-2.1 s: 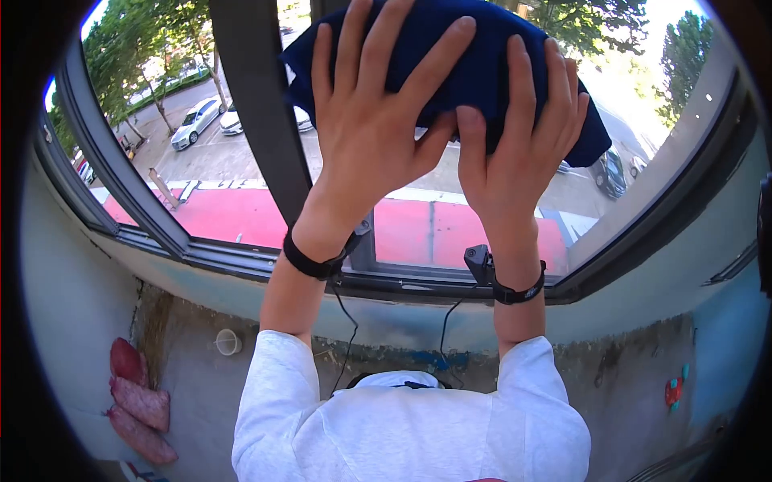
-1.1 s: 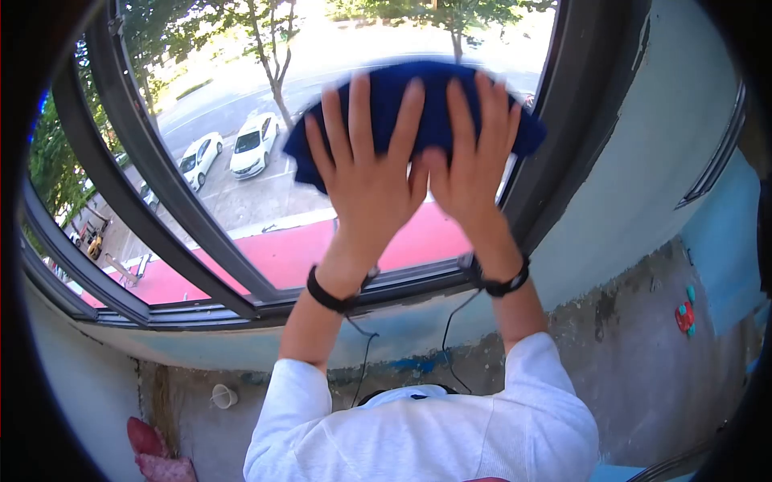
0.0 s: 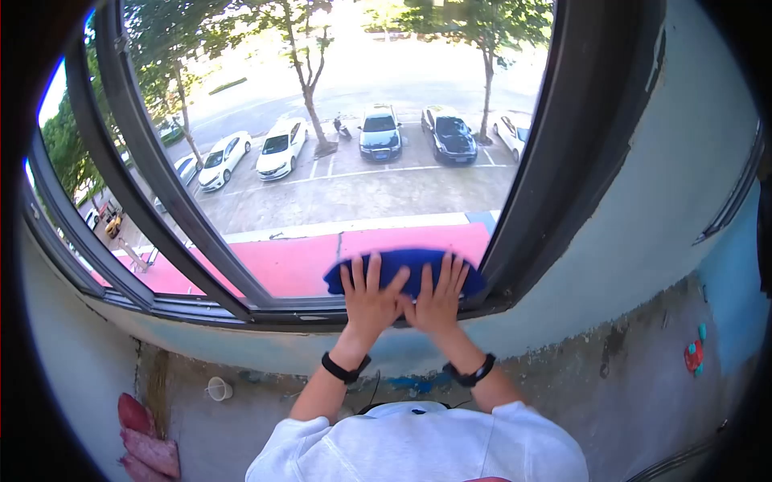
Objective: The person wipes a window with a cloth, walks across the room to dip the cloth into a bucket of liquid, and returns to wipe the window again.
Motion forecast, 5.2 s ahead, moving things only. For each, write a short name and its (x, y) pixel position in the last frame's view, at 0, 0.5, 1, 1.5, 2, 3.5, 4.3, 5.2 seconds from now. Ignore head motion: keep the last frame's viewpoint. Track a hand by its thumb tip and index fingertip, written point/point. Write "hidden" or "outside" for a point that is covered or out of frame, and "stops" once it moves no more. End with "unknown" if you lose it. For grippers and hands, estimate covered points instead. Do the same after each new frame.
blue cloth: (405, 271) (281, 97) (162, 171) (308, 107) (277, 172) (314, 340) (170, 418) (206, 365)
left hand: (402, 291)/(405, 268) (312, 127)/(306, 61) (170, 196)/(140, 160) (353, 130)/(328, 64) (303, 196)/(296, 145) (297, 354)/(303, 337) (167, 425)/(153, 407) (169, 395)/(172, 397)
right hand: (397, 296)/(425, 262) (292, 127)/(345, 51) (142, 210)/(148, 159) (326, 123)/(384, 51) (297, 191)/(340, 139) (336, 349)/(341, 330) (172, 408)/(184, 420) (200, 370)/(212, 364)

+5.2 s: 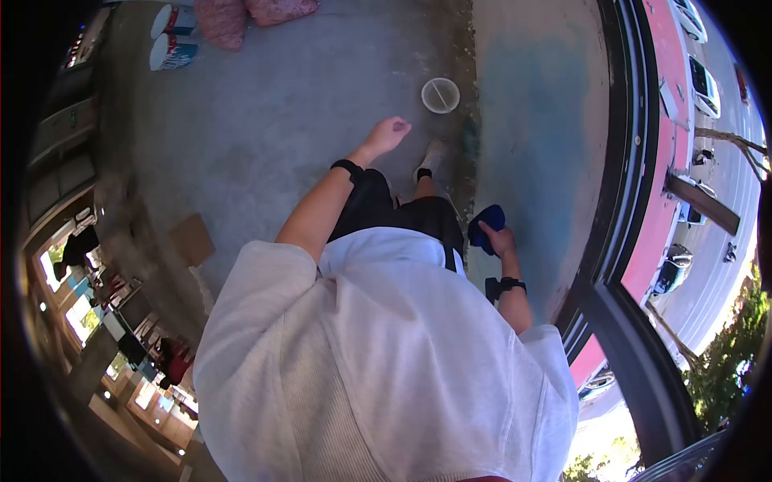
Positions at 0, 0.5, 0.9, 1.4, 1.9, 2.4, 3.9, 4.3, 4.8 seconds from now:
blue cloth: (487, 228) (476, 244) (464, 222) (477, 205) (485, 157) (334, 56) (151, 68) (110, 67) (109, 60)
small white bucket with handle: (440, 95) (440, 95) (442, 94) (413, 100) (309, 125) (248, 191) (122, 160) (111, 138) (99, 111)
left hand: (410, 128)/(408, 124) (434, 111)/(430, 113) (450, 89)/(438, 92) (412, 92)/(411, 99) (289, 121)/(299, 132) (226, 185)/(234, 190) (110, 162)/(114, 164) (101, 137)/(103, 142) (92, 108)/(94, 112)
right hand: (479, 222)/(489, 228) (477, 236)/(475, 248) (458, 218)/(460, 229) (471, 200)/(478, 212) (471, 157)/(496, 162) (319, 63)/(351, 49) (146, 76)/(155, 66) (106, 71)/(113, 65) (105, 65)/(111, 60)

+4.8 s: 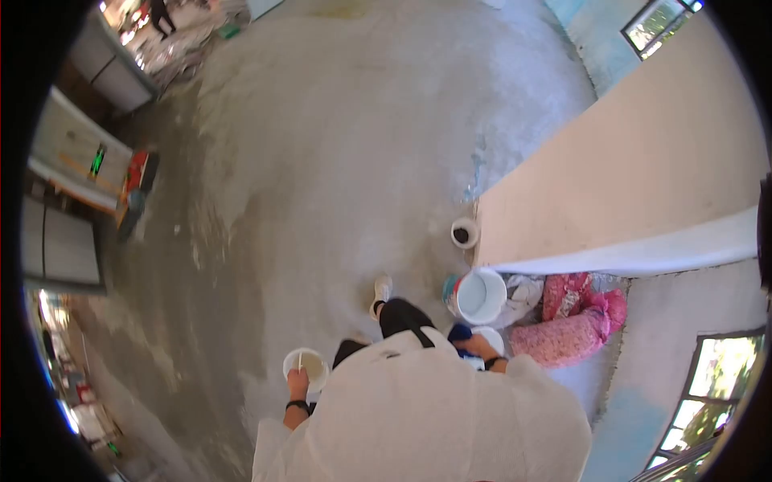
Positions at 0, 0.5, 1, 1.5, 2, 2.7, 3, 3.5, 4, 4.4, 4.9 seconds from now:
blue cloth: (460, 336) (435, 205) (428, 112) (453, 84) (503, 39) (530, 41) (559, 28) (562, 31) (583, 35) (591, 32) (595, 37)
small white bucket with handle: (305, 370) (278, 199) (317, 88) (367, 36) (426, 20) (478, 0) (497, 5) (520, 5) (544, 6) (556, 13) (566, 16)
left hand: (304, 367)/(303, 374) (277, 176)/(273, 183) (323, 68)/(318, 72) (377, 20)/(372, 22) (434, 6)/(429, 7) outside outside outside/(526, 0) (552, 1)/(550, 1) (564, 8)/(561, 8) (572, 12)/(571, 11)
right hand: (454, 346)/(464, 343) (427, 204)/(440, 216) (420, 107)/(430, 121) (450, 74)/(455, 89) (499, 34)/(502, 44) (528, 36)/(529, 44) (557, 24)/(558, 31) (558, 27)/(559, 32) (582, 32)/(583, 37) (590, 30)/(592, 35) (594, 34)/(595, 38)

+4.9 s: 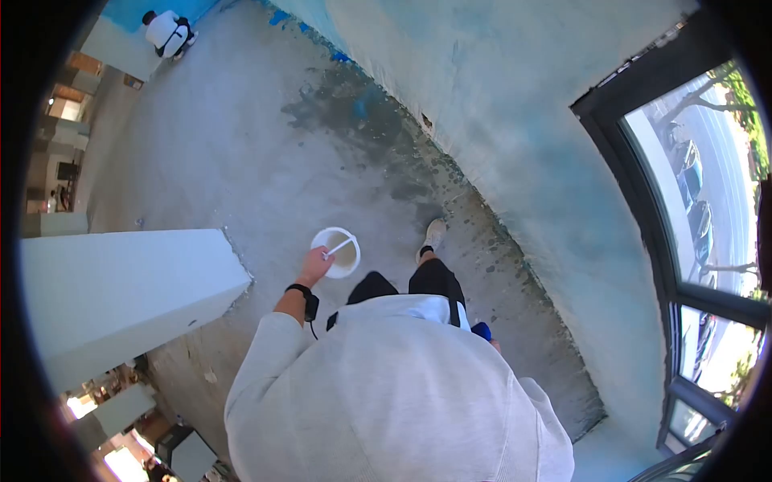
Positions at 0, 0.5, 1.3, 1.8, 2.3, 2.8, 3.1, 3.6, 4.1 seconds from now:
blue cloth: (481, 331) (500, 226) (455, 242) (443, 211) (450, 205) (554, 326) (574, 330) (649, 252) (747, 197)
small white bucket with handle: (335, 252) (364, 192) (409, 192) stops
left hand: (334, 253)/(329, 253) (370, 187)/(362, 185) (414, 181)/(413, 188) (433, 184)/(433, 182) (452, 199)/(460, 197) (565, 312)/(581, 310) (593, 331)/(602, 318) (655, 225)/(655, 212) (747, 222)/(758, 206)
right hand: (473, 339)/(483, 343) (495, 227)/(502, 231) (462, 233)/(462, 240) (446, 208)/(447, 210) (453, 220)/(472, 215) (537, 334)/(548, 334) (570, 348)/(575, 344) (652, 289)/(663, 280) (745, 253)/(754, 268)

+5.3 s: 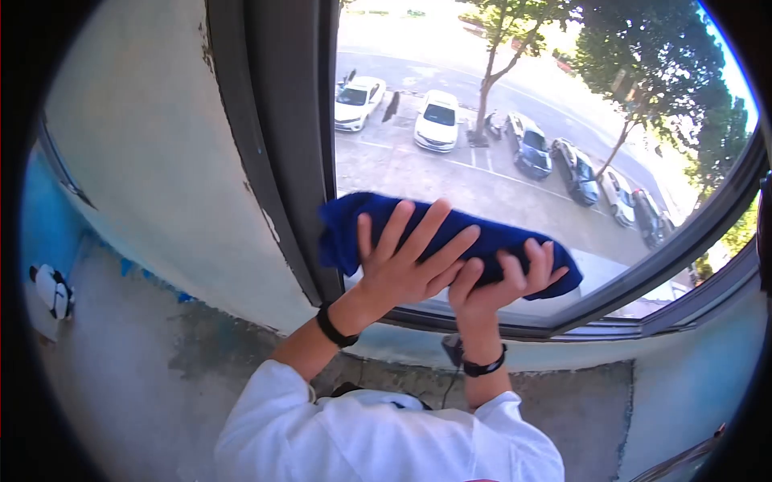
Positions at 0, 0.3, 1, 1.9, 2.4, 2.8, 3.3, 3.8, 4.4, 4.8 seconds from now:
blue cloth: (446, 241) (417, 291) (510, 186) (502, 182) (422, 299) (519, 161) (426, 302) (616, 205) (494, 306) (473, 317)
left hand: (462, 265)/(469, 231) (423, 303)/(434, 285) (518, 209)/(530, 165) (503, 203)/(510, 151) (421, 302)/(417, 281) (520, 186)/(524, 127) (424, 306)/(427, 285) (623, 226)/(641, 182) (488, 314)/(496, 297) (466, 323)/(479, 311)
right hand: (479, 262)/(504, 255) (433, 306)/(448, 300) (544, 219)/(570, 189) (524, 225)/(562, 184) (426, 308)/(443, 294) (534, 203)/(574, 164) (429, 312)/(445, 298) (623, 232)/(657, 207) (492, 316)/(518, 301) (471, 325)/(495, 314)

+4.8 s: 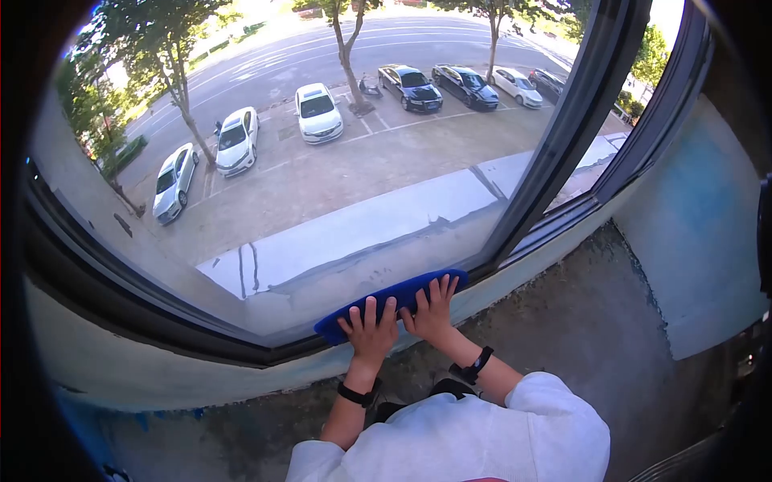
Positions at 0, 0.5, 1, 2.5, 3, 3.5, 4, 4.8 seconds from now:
blue cloth: (392, 302) (424, 262) (475, 212) (219, 213) (533, 143) (147, 268) (326, 183) (371, 293)
left hand: (390, 311)/(389, 297) (424, 272)/(421, 249) (483, 224)/(480, 189) (254, 194)/(189, 138) (549, 157)/(587, 123) (168, 249)/(95, 228) (327, 173)/(240, 124) (379, 293)/(365, 278)
right hand: (399, 308)/(413, 288) (452, 262)/(453, 239) (489, 220)/(502, 187) (234, 300)/(273, 141) (579, 184)/(609, 136) (161, 341)/(127, 259) (314, 289)/(324, 182) (376, 326)/(380, 300)

